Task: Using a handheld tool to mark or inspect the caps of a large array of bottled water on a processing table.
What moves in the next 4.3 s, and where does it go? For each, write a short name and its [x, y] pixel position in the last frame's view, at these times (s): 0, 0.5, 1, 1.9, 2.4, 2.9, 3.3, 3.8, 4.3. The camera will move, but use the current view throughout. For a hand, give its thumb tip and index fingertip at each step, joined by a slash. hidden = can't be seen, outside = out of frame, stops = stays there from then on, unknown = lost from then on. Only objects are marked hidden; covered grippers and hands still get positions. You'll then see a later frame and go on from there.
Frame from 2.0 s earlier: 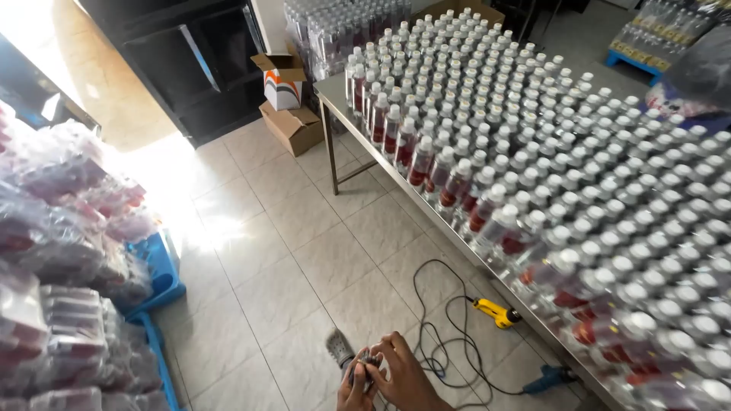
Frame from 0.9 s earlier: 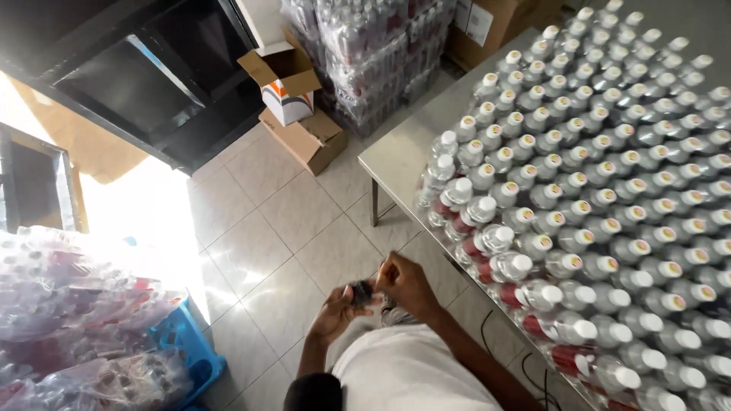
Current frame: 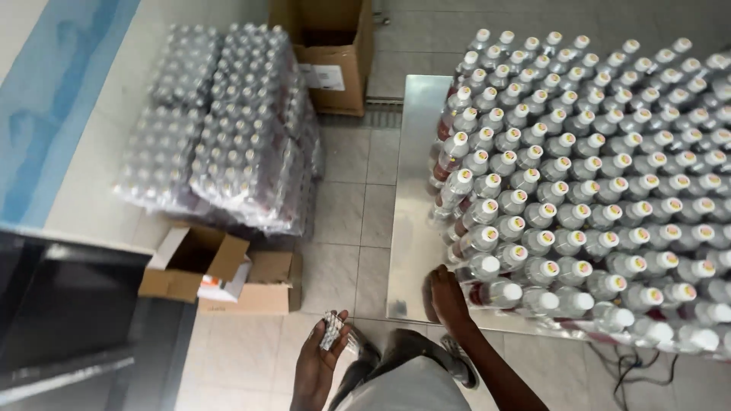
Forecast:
bundle of clear printed cap seals: [331, 330] [336, 237] [354, 163] [399, 112] [415, 117] [413, 116] [420, 113] stops
left hand: [322, 322]/[335, 312] [334, 225]/[347, 229] [355, 149]/[369, 162] [408, 104]/[413, 121] [422, 112]/[426, 128] [421, 107]/[424, 126] [428, 103]/[432, 121] stops
right hand: [441, 282]/[442, 278] [334, 241]/[342, 224] [358, 167]/[365, 161] [401, 118]/[423, 126] [420, 123]/[436, 131] [466, 156]/[481, 165] [474, 162]/[486, 169] [476, 166]/[482, 166] [455, 155]/[462, 159]

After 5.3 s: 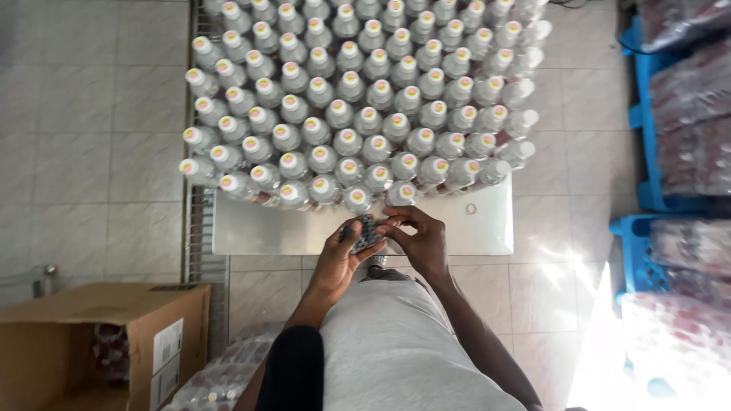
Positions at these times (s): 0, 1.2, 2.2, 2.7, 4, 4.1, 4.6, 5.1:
bundle of clear printed cap seals: [363, 234] [363, 235] [412, 218] [411, 215] [350, 211] stops
left hand: [358, 222]/[370, 217] [357, 225]/[370, 217] [410, 208]/[421, 203] [412, 205]/[420, 199] [345, 199]/[359, 194] [343, 200]/[356, 193] [346, 199]/[358, 192] [349, 200]/[363, 193]
right hand: [375, 231]/[385, 211] [478, 162]/[471, 153] [467, 193]/[485, 157] [421, 219]/[428, 197] [448, 171]/[444, 164] [450, 171]/[447, 169] [444, 179]/[443, 170] [442, 181]/[439, 162]

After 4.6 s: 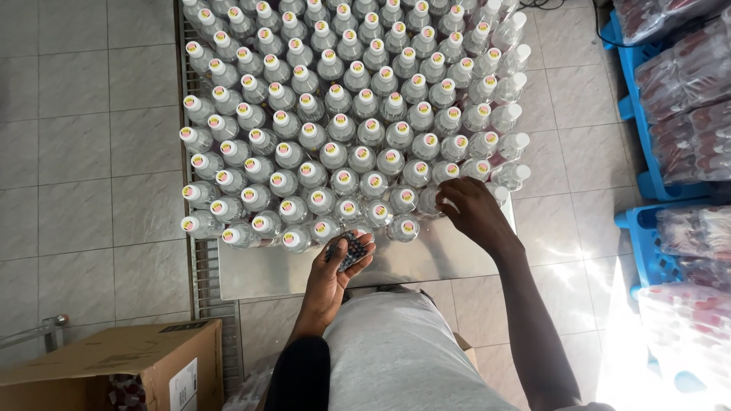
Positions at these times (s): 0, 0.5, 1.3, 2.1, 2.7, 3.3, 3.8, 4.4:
bundle of clear printed cap seals: [348, 251] [352, 251] [354, 248] [336, 255] [323, 261] [328, 260] [331, 257] [339, 255]
left hand: [344, 243]/[356, 232] [347, 243]/[360, 233] [353, 238]/[363, 230] [332, 247]/[344, 235] [315, 254]/[327, 240] [322, 252]/[334, 240] [324, 249]/[337, 236] [338, 244]/[350, 234]
right hand: [440, 209]/[438, 200] [439, 211]/[433, 193] [361, 252]/[367, 227] [375, 209]/[361, 198] [375, 221]/[379, 206] [383, 223]/[372, 203] [375, 229]/[376, 210] [348, 256]/[347, 235]

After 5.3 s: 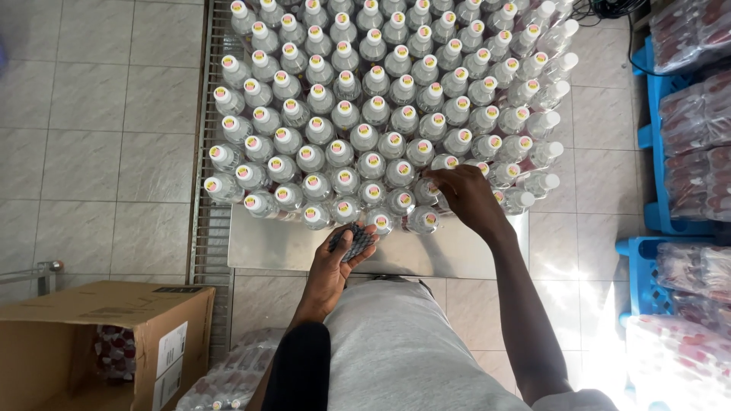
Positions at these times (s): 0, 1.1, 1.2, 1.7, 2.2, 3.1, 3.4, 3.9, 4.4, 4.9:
bundle of clear printed cap seals: [353, 240] [350, 239] [351, 239] [350, 239] [357, 239] [333, 240] [339, 241] [347, 236] [334, 240] [322, 242]
left hand: [350, 232]/[361, 222] [347, 230]/[359, 221] [347, 229]/[359, 220] [347, 231]/[358, 220] [359, 229]/[369, 222] [326, 233]/[336, 222] [335, 233]/[346, 221] [346, 229]/[356, 220] [332, 231]/[343, 220] [319, 235]/[330, 221]
right hand: [436, 184]/[424, 176] [419, 211]/[410, 182] [406, 216]/[397, 190] [392, 215]/[384, 195] [370, 242]/[372, 216] [376, 230]/[380, 222] [375, 229]/[368, 208] [354, 244]/[350, 218] [365, 189]/[359, 175] [376, 199]/[370, 190]

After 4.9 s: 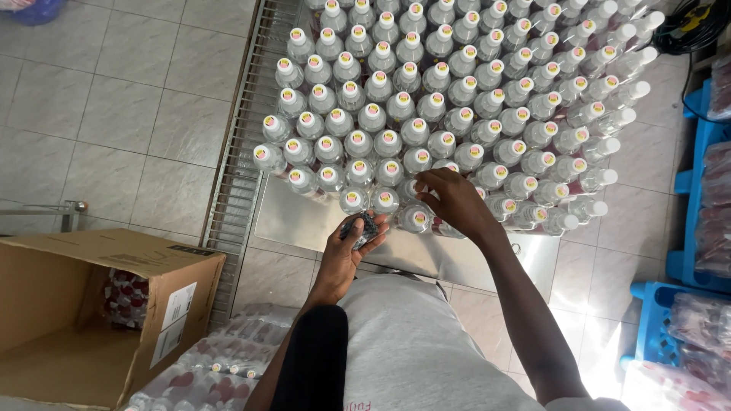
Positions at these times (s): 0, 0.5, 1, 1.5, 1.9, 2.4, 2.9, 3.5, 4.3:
bundle of clear printed cap seals: [361, 229] [367, 224] [379, 228] [375, 227] [387, 229] [389, 233] [392, 233] [414, 228] [403, 231]
left hand: [361, 221]/[372, 210] [369, 216]/[381, 207] [379, 219]/[390, 211] [375, 219]/[388, 213] [389, 221]/[399, 215] [392, 224]/[401, 218] [393, 227]/[403, 218] [422, 220]/[431, 214] [405, 222]/[416, 214]
right hand: [421, 197]/[417, 187] [384, 232]/[388, 203] [392, 226]/[392, 207] [521, 182]/[514, 172] [576, 181]/[571, 168] [562, 199]/[570, 195] [560, 204]/[562, 181] [424, 233]/[432, 209] [543, 177]/[532, 163]

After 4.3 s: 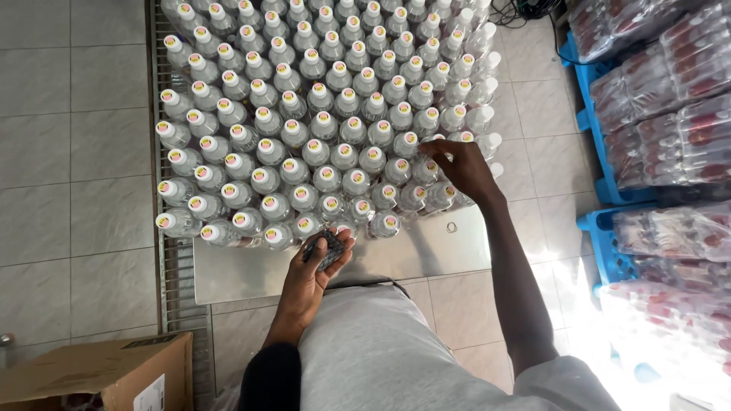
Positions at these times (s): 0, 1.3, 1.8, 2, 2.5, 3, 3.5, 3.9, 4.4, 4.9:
bundle of clear printed cap seals: [326, 249] [322, 254] [324, 249] [322, 253] [321, 254] [314, 260] [317, 259] [315, 257] [314, 255] [315, 246]
left hand: [323, 240]/[334, 228] [320, 246]/[332, 234] [322, 240]/[332, 229] [324, 240]/[334, 230] [321, 246]/[332, 235] [312, 252]/[322, 239] [316, 251]/[327, 237] [313, 250]/[323, 236] [311, 248]/[322, 235] [317, 236]/[325, 226]
right hand: [435, 157]/[421, 147] [434, 179]/[425, 165] [349, 248]/[343, 219] [333, 251]/[330, 230] [390, 164]/[379, 150] [408, 175]/[400, 163] [408, 178]/[396, 155] [407, 183]/[393, 168] [411, 180]/[388, 165] [325, 253]/[322, 227]

